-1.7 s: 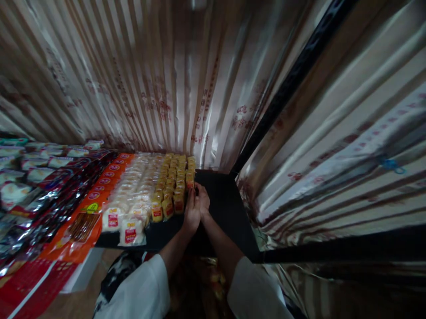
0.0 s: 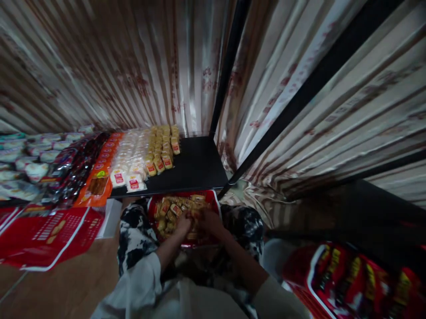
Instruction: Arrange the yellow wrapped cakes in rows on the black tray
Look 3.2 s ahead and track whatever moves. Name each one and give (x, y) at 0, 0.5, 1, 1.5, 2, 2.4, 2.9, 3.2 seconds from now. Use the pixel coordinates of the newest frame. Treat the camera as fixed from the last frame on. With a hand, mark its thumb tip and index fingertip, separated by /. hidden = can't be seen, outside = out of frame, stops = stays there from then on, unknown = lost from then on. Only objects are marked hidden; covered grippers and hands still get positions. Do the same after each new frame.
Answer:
yellow wrapped cake: hidden (191, 199) (191, 184) (185, 157) (178, 153) stops
right hand: (200, 218)/(200, 216) (194, 200)/(195, 192) (188, 188)/(189, 184) (186, 159)/(186, 152) (179, 154)/(180, 148) (180, 154)/(180, 148) (180, 155)/(181, 150) (183, 160)/(182, 155)

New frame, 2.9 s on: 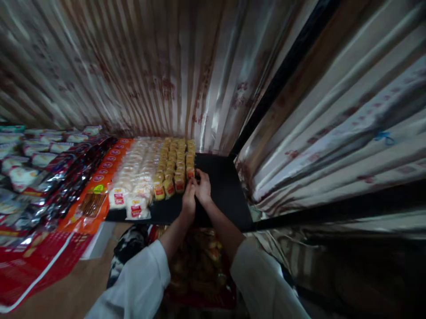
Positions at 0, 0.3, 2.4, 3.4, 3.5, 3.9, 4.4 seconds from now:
yellow wrapped cake: hidden hidden (205, 241) (192, 177) stops
left hand: (193, 187)/(193, 179) (196, 191)/(197, 185) (204, 241)/(205, 235) (196, 195)/(196, 185) stops
right hand: (194, 178)/(195, 171) (197, 186)/(196, 178) (209, 249)/(204, 238) (195, 183)/(194, 176) stops

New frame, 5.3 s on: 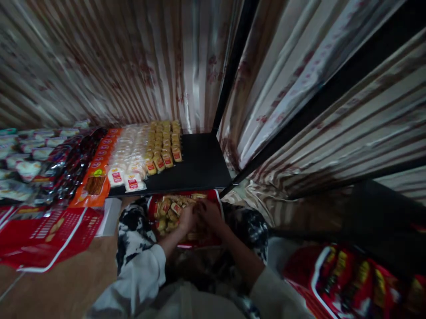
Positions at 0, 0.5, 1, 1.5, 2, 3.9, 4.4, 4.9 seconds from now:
yellow wrapped cake: hidden hidden (199, 210) (201, 204) (202, 184) (184, 126) (184, 125) (183, 129)
left hand: (195, 210)/(200, 208) (200, 224)/(205, 221) (196, 219)/(200, 204) (202, 211)/(200, 203) (202, 191)/(200, 185) unknown
right hand: (200, 204)/(196, 203) (207, 216)/(203, 211) (204, 214)/(199, 208) (212, 206)/(206, 196) (204, 187)/(203, 182) (186, 130)/(187, 128) (186, 130)/(187, 130) (194, 141)/(191, 138)

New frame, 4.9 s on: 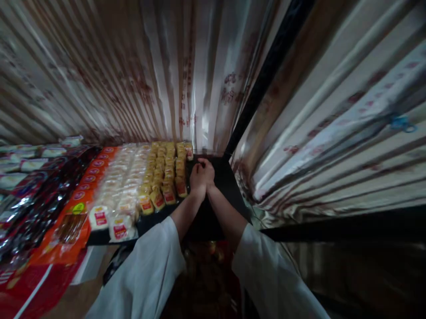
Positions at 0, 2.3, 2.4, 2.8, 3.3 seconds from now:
yellow wrapped cake: hidden (197, 256) (200, 262) (207, 270) (205, 224)
right hand: (201, 169)/(198, 164) (206, 260)/(202, 253) (206, 265)/(204, 254) (210, 276)/(209, 268) (208, 229)/(210, 224)

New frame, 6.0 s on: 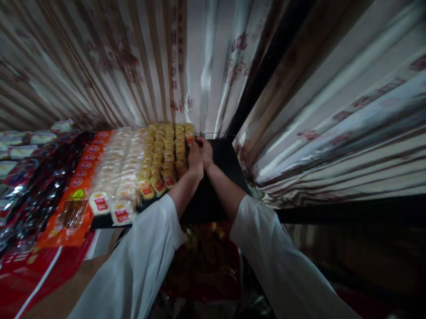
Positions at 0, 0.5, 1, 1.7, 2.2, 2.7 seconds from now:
yellow wrapped cake: hidden hidden hidden (187, 289) (194, 292) (198, 242)
right hand: (195, 145)/(196, 140) (207, 189)/(201, 180) (192, 276)/(185, 273) (195, 285)/(185, 270) (198, 301)/(190, 283) (202, 255)/(199, 245)

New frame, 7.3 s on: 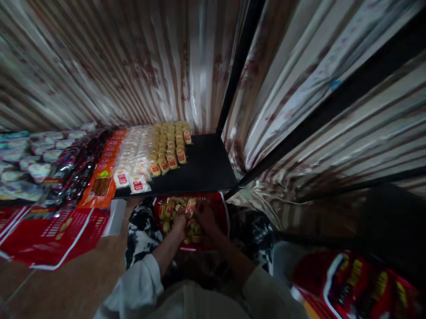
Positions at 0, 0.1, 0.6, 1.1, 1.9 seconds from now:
yellow wrapped cake: (190, 206) (191, 206) (196, 196) (200, 173) (193, 142)
left hand: (191, 214)/(188, 210) (191, 215)/(188, 210) (197, 206)/(196, 198) (202, 182)/(198, 175) unknown
right hand: (196, 208)/(196, 204) (195, 209)/(194, 207) (200, 202)/(198, 195) (204, 178)/(203, 170) (196, 145)/(195, 141)

